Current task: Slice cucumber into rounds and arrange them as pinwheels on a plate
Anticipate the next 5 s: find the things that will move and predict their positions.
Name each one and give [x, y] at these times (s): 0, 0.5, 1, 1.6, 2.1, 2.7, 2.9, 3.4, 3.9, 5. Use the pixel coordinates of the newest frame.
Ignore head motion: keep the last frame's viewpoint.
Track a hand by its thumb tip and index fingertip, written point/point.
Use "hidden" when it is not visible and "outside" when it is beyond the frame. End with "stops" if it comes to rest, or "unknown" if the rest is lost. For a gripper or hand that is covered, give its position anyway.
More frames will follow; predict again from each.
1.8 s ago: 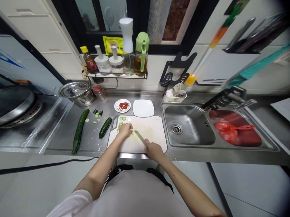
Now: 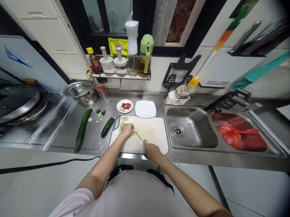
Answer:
kitchen cleaver with black handle: [140, 139] [143, 142] [160, 133] [160, 130] [159, 130] [159, 130] [159, 130] [159, 130] [159, 129] [144, 137]
round cucumber slice: [135, 134] [135, 134] [136, 132] [127, 134] [121, 132] stops
round cucumber slice: [126, 119] [126, 119] [126, 119] [126, 119] [126, 119] [126, 119] [126, 119] [126, 119] [127, 118] [136, 131]
left hand: [134, 131]/[134, 129] [134, 131]/[134, 129] [135, 132]/[136, 132] [125, 134]/[126, 132] [118, 133]/[119, 132] [118, 133]/[119, 131] [119, 130]/[119, 127] [126, 118]/[126, 117] [125, 119]/[126, 117] [133, 128]/[133, 128]
right hand: [149, 149]/[145, 144] [153, 153]/[149, 148] [164, 140]/[163, 137] [163, 138]/[162, 135] [162, 138]/[162, 135] [162, 138]/[162, 135] [162, 138]/[161, 135] [162, 138]/[161, 134] [162, 138]/[161, 134] [151, 145]/[148, 141]

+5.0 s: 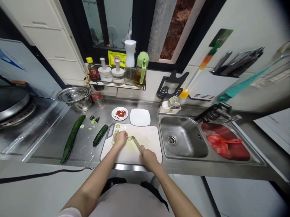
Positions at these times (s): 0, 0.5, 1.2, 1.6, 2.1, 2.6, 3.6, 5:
kitchen cleaver with black handle: [138, 145] [135, 145] [134, 145] [134, 144] [134, 145] [135, 146] [152, 137] [151, 136]
round cucumber slice: [130, 139] [130, 139] [130, 139] [130, 139] [130, 139] [130, 139] [130, 139] [113, 144]
left hand: [127, 136]/[127, 136] [127, 136]/[127, 136] [127, 135]/[127, 136] [127, 135]/[127, 136] [127, 135]/[127, 136] [127, 135]/[127, 136] [128, 139]/[128, 137] [110, 144]/[111, 143]
right hand: [144, 154]/[142, 150] [143, 155]/[139, 151] [142, 155]/[138, 150] [141, 154]/[137, 149] [141, 154]/[137, 149] [143, 157]/[139, 151] [155, 146]/[155, 142] [154, 145]/[153, 142]

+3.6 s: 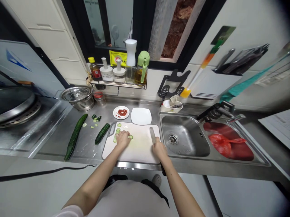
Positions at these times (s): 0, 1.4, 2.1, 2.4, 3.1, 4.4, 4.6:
kitchen cleaver with black handle: [153, 136] [152, 135] [152, 135] [152, 135] [151, 135] [137, 145] [137, 145]
round cucumber slice: [131, 137] [115, 142] stops
round cucumber slice: [119, 125] [119, 125] [119, 125] [119, 125] [120, 123] [130, 140] [130, 140]
left hand: [129, 138]/[129, 136] [111, 143]/[112, 142] [113, 136]/[114, 134] [117, 128]/[118, 125] [119, 124]/[120, 123] [128, 141]/[129, 138] [128, 141]/[130, 138]
right hand: [156, 145]/[156, 140] [154, 144]/[154, 140] [154, 144]/[154, 140] [155, 144]/[154, 140] [155, 144]/[154, 140] [145, 153]/[142, 149] [145, 153]/[142, 149]

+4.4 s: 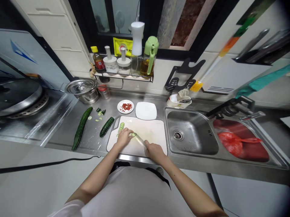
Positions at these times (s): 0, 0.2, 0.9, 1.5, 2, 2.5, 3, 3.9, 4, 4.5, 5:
kitchen cleaver with black handle: [141, 140] [141, 140] [141, 141] [140, 140] [139, 140] [140, 141] [143, 144] [143, 143] [143, 143] [154, 138] [163, 135]
round cucumber slice: [134, 134] [134, 134] [134, 135] [134, 135] [134, 134] [134, 134] [134, 134] [119, 138] stops
left hand: [133, 136]/[133, 133] [132, 135]/[134, 132] [132, 135]/[134, 132] [132, 135]/[134, 132] [132, 135]/[134, 132] [133, 135]/[134, 132] [133, 135]/[134, 133] [116, 138]/[117, 137] [115, 138]/[116, 137] [117, 136]/[118, 135] [134, 124]/[135, 122]
right hand: [149, 148]/[146, 144] [149, 148]/[146, 144] [149, 149]/[146, 145] [149, 148]/[145, 144] [148, 146]/[144, 143] [149, 149]/[146, 146] [153, 153]/[149, 148] [152, 153]/[149, 148] [152, 153]/[149, 149] [156, 143]/[156, 138] [164, 136]/[166, 132]

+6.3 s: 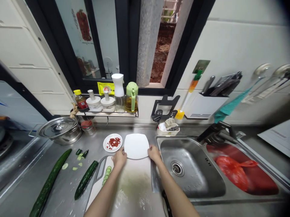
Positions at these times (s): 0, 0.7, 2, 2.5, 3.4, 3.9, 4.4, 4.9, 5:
square white plate: [136, 146] [131, 182] [129, 187] stops
round cucumber slice: [103, 186] [103, 186] [101, 191] [115, 183] [127, 167] stops
left hand: [123, 154]/[124, 149] [111, 194]/[115, 184] [100, 197]/[98, 196] [110, 189]/[111, 184] [125, 172]/[124, 165] [126, 175]/[124, 163] [127, 176]/[123, 162] [129, 172]/[126, 165] [129, 172]/[126, 165]
right hand: [151, 150]/[149, 149] [150, 187]/[147, 184] [153, 196]/[150, 190] [139, 192]/[137, 188] [129, 176]/[126, 175] [128, 178]/[128, 178] [130, 177]/[130, 179] [130, 174]/[129, 176] [131, 174]/[129, 175]

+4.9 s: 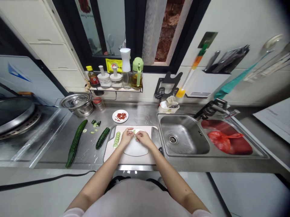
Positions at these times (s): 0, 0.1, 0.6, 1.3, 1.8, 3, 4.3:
left hand: [136, 133]/[133, 129] [136, 134]/[133, 130] [134, 133]/[133, 129] [133, 132]/[134, 131] [133, 132]/[134, 130] [128, 132]/[129, 130] [115, 146]/[112, 147]
right hand: [137, 135]/[136, 136] [137, 136]/[136, 137] [138, 133]/[136, 134] [137, 136]/[136, 135] [137, 135]/[136, 134] [140, 137]/[139, 134] [158, 147]/[156, 145]

